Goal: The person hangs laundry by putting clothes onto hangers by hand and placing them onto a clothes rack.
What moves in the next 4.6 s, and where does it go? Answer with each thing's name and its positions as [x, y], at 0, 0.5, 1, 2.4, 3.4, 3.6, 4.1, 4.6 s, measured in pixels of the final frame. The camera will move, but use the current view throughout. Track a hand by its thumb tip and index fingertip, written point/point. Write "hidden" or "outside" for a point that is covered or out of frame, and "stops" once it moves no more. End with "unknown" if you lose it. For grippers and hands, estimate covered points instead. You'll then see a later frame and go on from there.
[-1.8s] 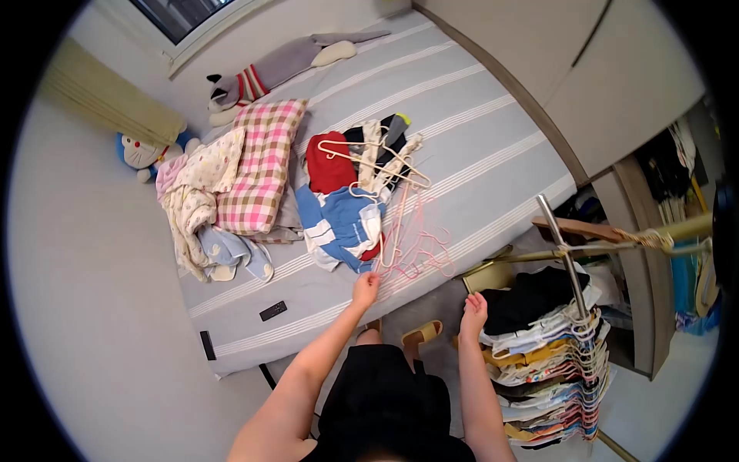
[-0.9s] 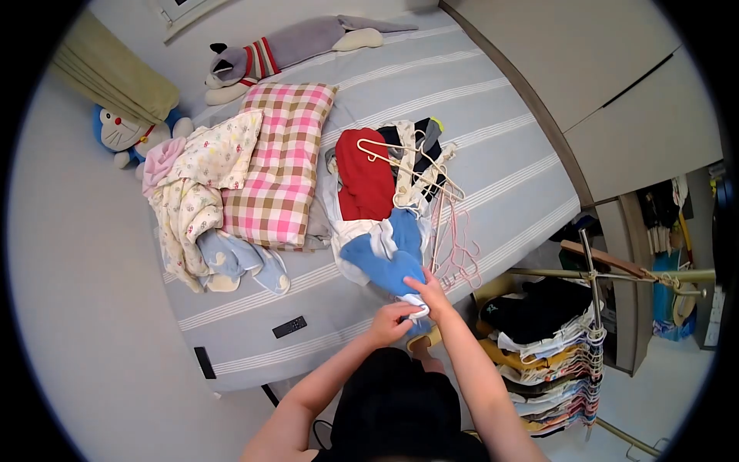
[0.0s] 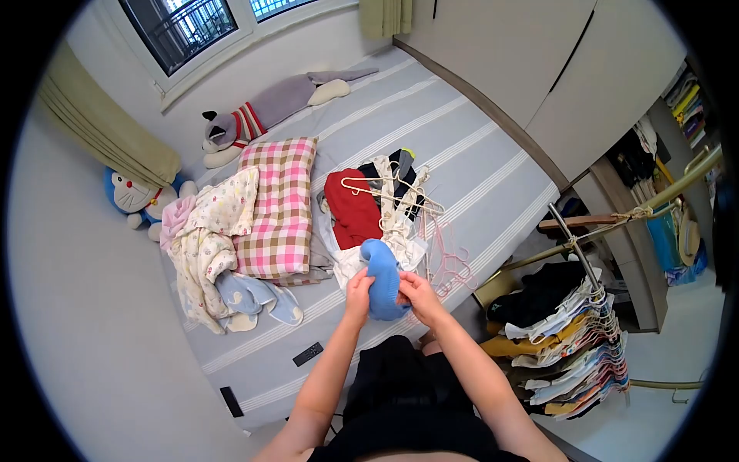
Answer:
blue and white top: [382, 281] [386, 298] [378, 290] [384, 249] [390, 246] [385, 252] [383, 267] [405, 290]
thin white hanger: [416, 254] [416, 254] [416, 254] [419, 251] [430, 237] [434, 255] [421, 271] [401, 270]
left hand: [372, 279]/[378, 268] [384, 295]/[383, 287] [348, 267]/[356, 264] [363, 284]/[356, 263] [362, 258]/[363, 239] [348, 252]/[353, 229] [441, 295]/[451, 279] [400, 270]/[394, 261]
right hand: [397, 281]/[390, 280] [387, 285]/[388, 288] [412, 311]/[417, 311] [423, 252]/[421, 247] [454, 252]/[452, 252] [451, 270]/[451, 267] [428, 282]/[426, 281] [468, 269]/[471, 266]

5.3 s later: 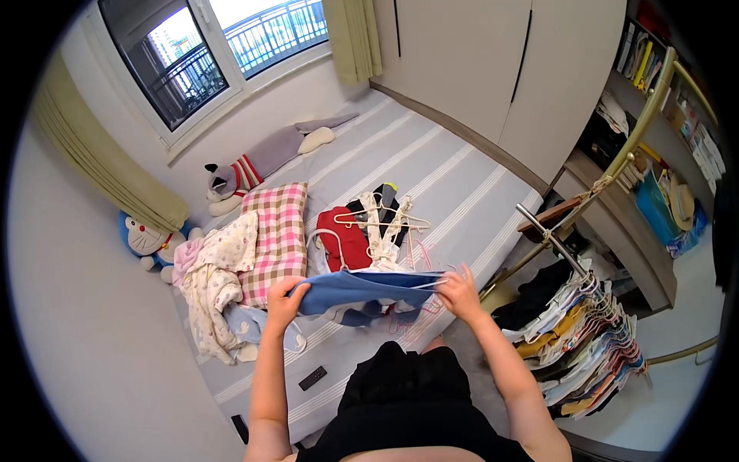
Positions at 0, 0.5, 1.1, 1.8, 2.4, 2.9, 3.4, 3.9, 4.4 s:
blue and white top: [367, 296] [381, 301] [399, 301] [509, 321] [533, 289] stops
thin white hanger: [349, 270] [385, 281] [421, 281] [541, 311] [564, 282] hidden hidden hidden hidden
white and pale blue shirt: [387, 276] [387, 276] [387, 276] [387, 276] [387, 276] [387, 276] [387, 276] [387, 276] [356, 286]
cream plastic hanger: [410, 274] [410, 274] [410, 274] [410, 274] [410, 274] [410, 274] [408, 270] [416, 261] [427, 271]
left hand: [307, 285]/[306, 281] [357, 293]/[353, 288] [349, 282]/[349, 268] [518, 300]/[524, 291] [538, 296]/[542, 289] [475, 312]/[475, 306] [412, 296]/[411, 301] [416, 295]/[417, 303] [362, 307]/[354, 301]
right hand: [438, 293]/[438, 289] [413, 300]/[409, 292] [442, 290]/[440, 292] [537, 323]/[534, 317] [556, 284]/[558, 281] [532, 295]/[535, 287] [461, 305]/[457, 302] [423, 271]/[429, 263] [426, 270]/[423, 274]

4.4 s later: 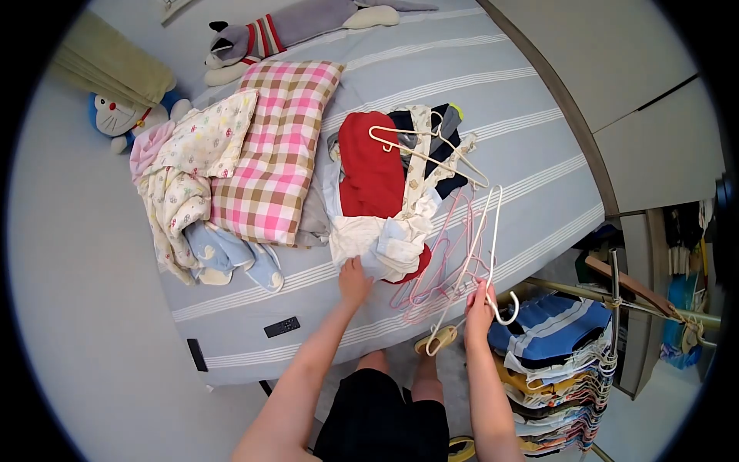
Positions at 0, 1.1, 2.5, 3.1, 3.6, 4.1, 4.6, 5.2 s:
white and pale blue shirt: [372, 245] [437, 299] [428, 375] [402, 361] [405, 378] [414, 372] [390, 393] [400, 360]
cream plastic hanger: [479, 275] [466, 327] [515, 379] [476, 429] [477, 423] [482, 390] [483, 400] [467, 371]
left hand: [370, 273]/[361, 262] [397, 349]/[389, 327] [388, 338]/[399, 342] [442, 393]/[438, 386] [387, 352]/[384, 328] [480, 450]/[483, 436] [478, 420]/[455, 411] [420, 392]/[394, 382]
right hand: [483, 284]/[475, 282] [459, 322]/[456, 314] [514, 401]/[513, 388] [480, 434]/[475, 423] [497, 432]/[487, 425] [502, 402]/[486, 398] [495, 390]/[489, 384] [407, 379]/[414, 364]

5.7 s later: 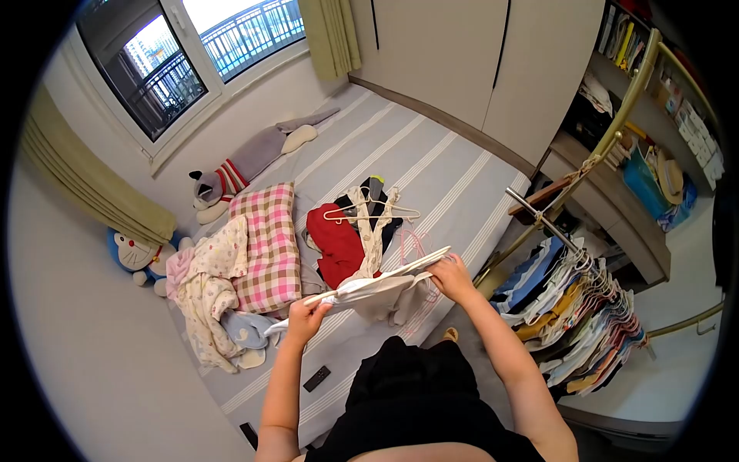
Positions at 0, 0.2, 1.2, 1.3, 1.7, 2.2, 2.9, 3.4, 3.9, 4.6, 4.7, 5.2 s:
white and pale blue shirt: [379, 296] [379, 295] [375, 295] [377, 295] [395, 288] [437, 281] [508, 315] [519, 285] [523, 268] [531, 271] [533, 274] [533, 282]
cream plastic hanger: [358, 286] [361, 284] [377, 281] [402, 282] [444, 267] [478, 276] [541, 280] [562, 253] [549, 249] [572, 265] [572, 265] hidden
left hand: [331, 302]/[326, 303] [332, 301]/[326, 304] [345, 278]/[343, 284] [324, 273]/[323, 279] [321, 282]/[316, 278] [393, 265]/[392, 260] [512, 291]/[512, 289] [528, 279]/[527, 278] [529, 275]/[529, 268] [536, 298]/[542, 281] [539, 302]/[546, 286] [471, 292]/[469, 288]
right hand: [431, 277]/[427, 270] [431, 278]/[428, 272] [394, 288]/[396, 280] [411, 281]/[415, 275] [454, 262]/[459, 259] [485, 281]/[481, 281] [535, 286]/[531, 286] [555, 256]/[553, 254] [541, 256]/[539, 251] [562, 295]/[561, 290] [564, 301]/[563, 296] [513, 291]/[510, 287]

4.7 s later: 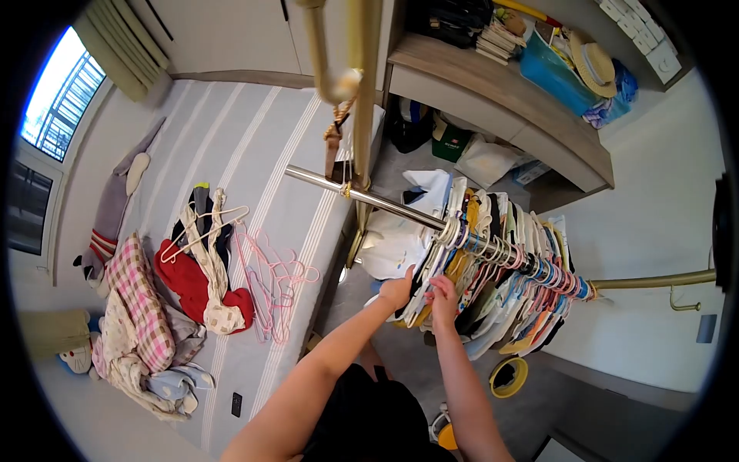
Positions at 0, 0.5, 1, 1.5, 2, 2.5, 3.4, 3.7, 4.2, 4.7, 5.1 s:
cream patterned pants: [216, 283] [216, 283] [211, 291] [181, 301] [174, 317] [201, 311] [193, 292] [189, 289] [161, 304] [146, 339] [135, 389]
pink plastic hanger: [288, 295] [288, 295] [288, 295] [288, 295] [288, 295] [288, 295] [285, 297] [260, 289] [209, 286] [140, 355] [95, 357]
tangled thin pink hangers: [263, 281] [263, 281] [263, 281] [263, 281] [263, 281] [263, 281] [263, 281] [263, 281] [188, 292] [167, 374] [167, 374]
left hand: [404, 290]/[410, 263] [303, 304]/[302, 298] [227, 327]/[220, 325] [211, 349]/[211, 347] [201, 361]/[196, 354] [199, 356]/[203, 360] [216, 342]/[218, 342] [213, 348]/[215, 347] [172, 352]/[170, 350] [156, 378]/[151, 371] [125, 405]/[119, 400]
right hand: [438, 285]/[437, 276] [351, 295]/[347, 288] [293, 324]/[290, 322] [217, 346]/[207, 337] [195, 348]/[195, 344] [237, 324]/[236, 321] [283, 295]/[289, 299] [258, 289]/[259, 291] [207, 284]/[208, 276] [167, 370]/[159, 360] [113, 366]/[112, 364]

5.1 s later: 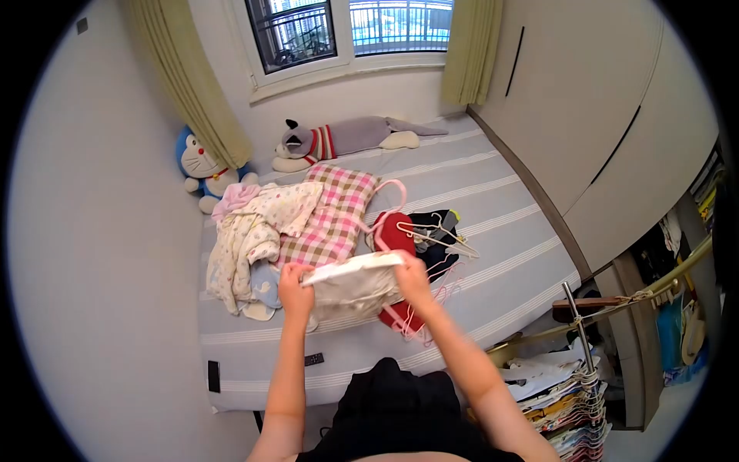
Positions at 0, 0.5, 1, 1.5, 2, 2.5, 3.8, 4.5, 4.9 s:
cream patterned pants: [353, 286] [374, 274] [396, 307] [395, 296] [387, 289] [400, 284] [405, 304] [410, 311] [448, 282]
pink plastic hanger: [381, 231] [438, 251] [433, 272] [439, 277] [455, 310] [432, 303] [411, 280] [424, 295] [488, 294]
left hand: [307, 278]/[310, 269] [313, 249]/[313, 249] [398, 281]/[403, 281] [361, 268]/[359, 264] [375, 247]/[376, 255] [440, 306]/[442, 297] [361, 284]/[361, 282] [386, 291]/[383, 285] [411, 256]/[409, 245]
right hand: [394, 260]/[385, 255] [438, 267]/[431, 264] [408, 309]/[424, 290] [438, 306]/[442, 302] [462, 324]/[460, 323] [437, 316]/[436, 314] [472, 322]/[473, 315] [449, 316]/[452, 311] [495, 329]/[490, 329]

